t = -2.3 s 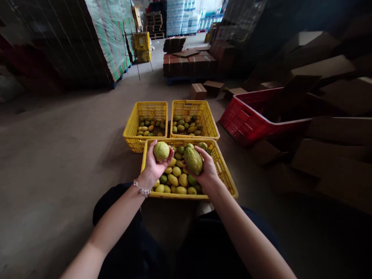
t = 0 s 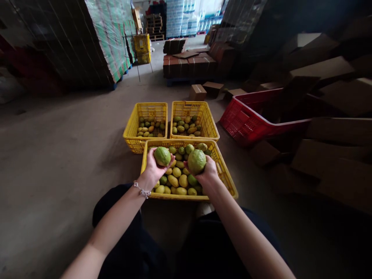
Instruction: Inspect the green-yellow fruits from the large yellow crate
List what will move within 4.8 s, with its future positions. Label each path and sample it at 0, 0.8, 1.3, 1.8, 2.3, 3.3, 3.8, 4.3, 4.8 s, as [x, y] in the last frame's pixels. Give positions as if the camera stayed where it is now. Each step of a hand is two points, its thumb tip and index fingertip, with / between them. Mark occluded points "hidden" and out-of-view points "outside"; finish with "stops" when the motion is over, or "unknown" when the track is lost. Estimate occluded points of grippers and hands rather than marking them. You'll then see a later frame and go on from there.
smooth green lemon: [162, 157] [167, 157] [169, 152] [171, 149] [174, 150] [176, 147] [169, 150] [163, 154] [162, 154]
large bumpy green-yellow lemon: hidden [193, 162] [190, 157] [189, 154] [189, 154] [195, 147] [192, 155] [196, 154] [190, 157]
left hand: [157, 148]/[163, 146] [162, 151]/[169, 148] [163, 148]/[171, 144] [163, 145]/[176, 146] [170, 143]/[174, 145] [183, 155]/[175, 138] [164, 137]/[175, 140] [159, 142]/[163, 136] [158, 143]/[162, 137]

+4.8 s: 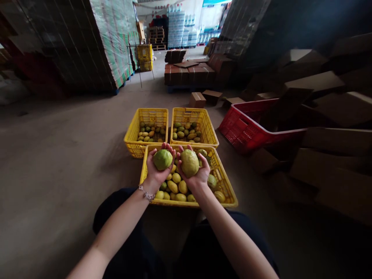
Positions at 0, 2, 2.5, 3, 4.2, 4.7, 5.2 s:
large wrinkled pale green lemon: hidden [152, 188] [152, 188] [152, 188] [141, 159] [154, 157] hidden
small yellow-green lemon: hidden [195, 174] [195, 174] [195, 174] [195, 174] [194, 152] [193, 167]

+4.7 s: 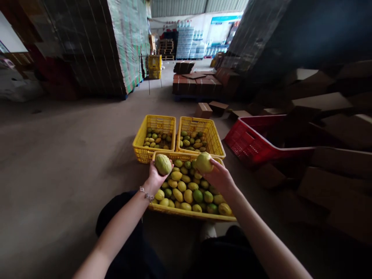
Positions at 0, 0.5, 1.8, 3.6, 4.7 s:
large wrinkled pale green lemon: [163, 164] hidden [178, 174] [175, 187] [193, 183]
small yellow-green lemon: [203, 163] [205, 178] hidden [188, 170] [179, 174]
right hand: [204, 160]/[199, 160] [213, 169]/[203, 171] unknown

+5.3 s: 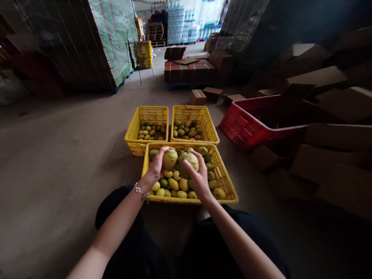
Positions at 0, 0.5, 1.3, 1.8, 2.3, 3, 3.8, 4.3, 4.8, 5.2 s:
large wrinkled pale green lemon: [188, 164] [191, 166] [200, 156] [192, 155] [188, 155] [191, 160] [195, 161] [196, 165] [196, 162] [194, 162]
small yellow-green lemon: [170, 159] [173, 161] [179, 152] [174, 148] [170, 151] [168, 154] [169, 156] [165, 156] [168, 157] [170, 159]
left hand: [167, 146]/[175, 151] [170, 149]/[175, 162] [185, 164]/[180, 144] [169, 143]/[172, 142] [178, 150]/[170, 147] [165, 144]/[166, 144] [165, 145]/[170, 145] [159, 145]/[161, 147] [163, 147]/[168, 148] [166, 150]/[171, 148]
right hand: [183, 160]/[187, 153] [193, 152]/[185, 160] [188, 162]/[200, 144] [191, 160]/[195, 151] [185, 158]/[190, 154] [190, 153]/[188, 153] [199, 150]/[196, 151] [200, 157]/[198, 156] [200, 153]/[197, 154] [197, 156]/[194, 154]

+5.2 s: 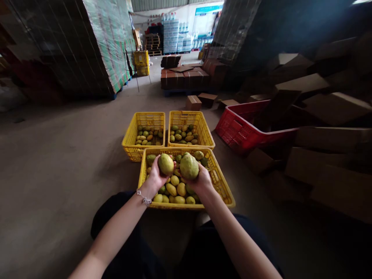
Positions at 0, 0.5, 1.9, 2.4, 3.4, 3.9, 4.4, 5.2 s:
large wrinkled pale green lemon: [189, 167] [188, 170] [190, 169] [188, 172] [184, 181] [183, 172] [180, 172] [186, 168]
small yellow-green lemon: [166, 164] [163, 163] [164, 164] [163, 165] [165, 175] [167, 165] [166, 167] [164, 163]
left hand: [162, 155]/[167, 154] [160, 156]/[166, 154] [161, 155]/[166, 155] [161, 155]/[165, 155] [162, 163]/[168, 171] [164, 154]/[169, 154] [161, 161]/[166, 159] [162, 153]/[168, 153]
right hand: [192, 161]/[189, 159] [190, 163]/[186, 162] [193, 158]/[192, 160] [192, 160]/[187, 160] [189, 177]/[183, 170] [188, 160]/[182, 160] [183, 163]/[180, 165] [189, 157]/[183, 159]

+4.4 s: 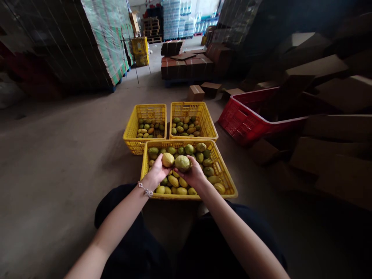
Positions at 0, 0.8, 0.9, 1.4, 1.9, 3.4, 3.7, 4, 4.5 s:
large wrinkled pale green lemon: [183, 164] [189, 160] [189, 159] [196, 158] [198, 157] [194, 118] [186, 117] hidden hidden
small yellow-green lemon: [168, 160] [166, 156] [165, 155] [163, 155] [175, 190] hidden hidden hidden hidden
wrinkled yellow lemon: hidden hidden hidden hidden hidden [153, 184] [153, 184] [156, 181] [160, 178]
left hand: [163, 153]/[168, 151] [163, 145]/[170, 145] [163, 146]/[169, 143] [158, 147]/[165, 142] [179, 184]/[183, 189] [152, 186]/[152, 184] [155, 197]/[154, 195] [164, 183]/[163, 182] [162, 184]/[162, 177]
right hand: [185, 155]/[183, 157] [191, 149]/[186, 150] [192, 149]/[185, 149] [199, 149]/[192, 142] [202, 151]/[198, 143] [206, 127]/[204, 127] [201, 156]/[200, 151] [203, 150]/[203, 145] [212, 150]/[213, 147]

